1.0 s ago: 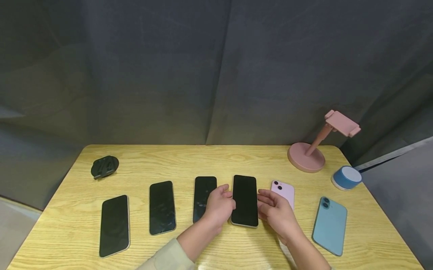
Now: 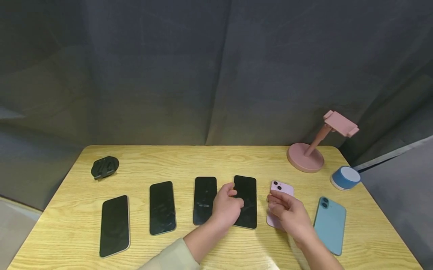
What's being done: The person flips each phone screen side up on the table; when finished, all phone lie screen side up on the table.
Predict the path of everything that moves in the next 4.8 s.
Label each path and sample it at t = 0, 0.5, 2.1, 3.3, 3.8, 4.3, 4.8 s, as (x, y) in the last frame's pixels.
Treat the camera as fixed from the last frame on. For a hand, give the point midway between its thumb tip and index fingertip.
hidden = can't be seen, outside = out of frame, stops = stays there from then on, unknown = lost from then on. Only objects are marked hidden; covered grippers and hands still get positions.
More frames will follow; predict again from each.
pink phone: (281, 204) (281, 204) (286, 202) (290, 201) (293, 199) (293, 202) (291, 206)
left hand: (245, 190) (272, 194) unknown
right hand: (274, 196) (300, 199) (299, 201) (296, 193) (300, 190) (307, 195) (309, 202)

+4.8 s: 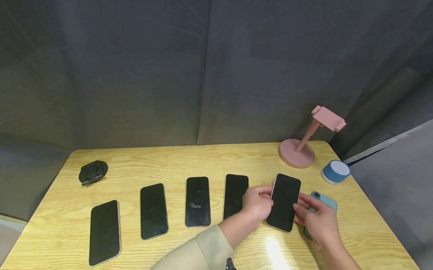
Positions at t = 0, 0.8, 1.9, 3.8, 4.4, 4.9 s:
teal phone: (321, 219) (321, 219) (321, 219) (333, 218) (334, 217) (338, 217)
left hand: (278, 194) (279, 197) (307, 202) (328, 209) (335, 211) (336, 212)
right hand: (300, 198) (299, 202) (334, 209) (341, 213) (342, 208) (341, 207)

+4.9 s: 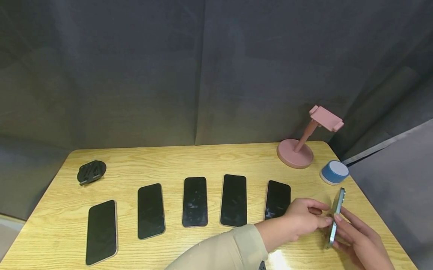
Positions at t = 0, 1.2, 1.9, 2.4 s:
teal phone: (336, 218) (327, 217) (324, 221) (324, 221)
left hand: (333, 213) (315, 207) unknown
right hand: (339, 207) (345, 217) (340, 222) (343, 223)

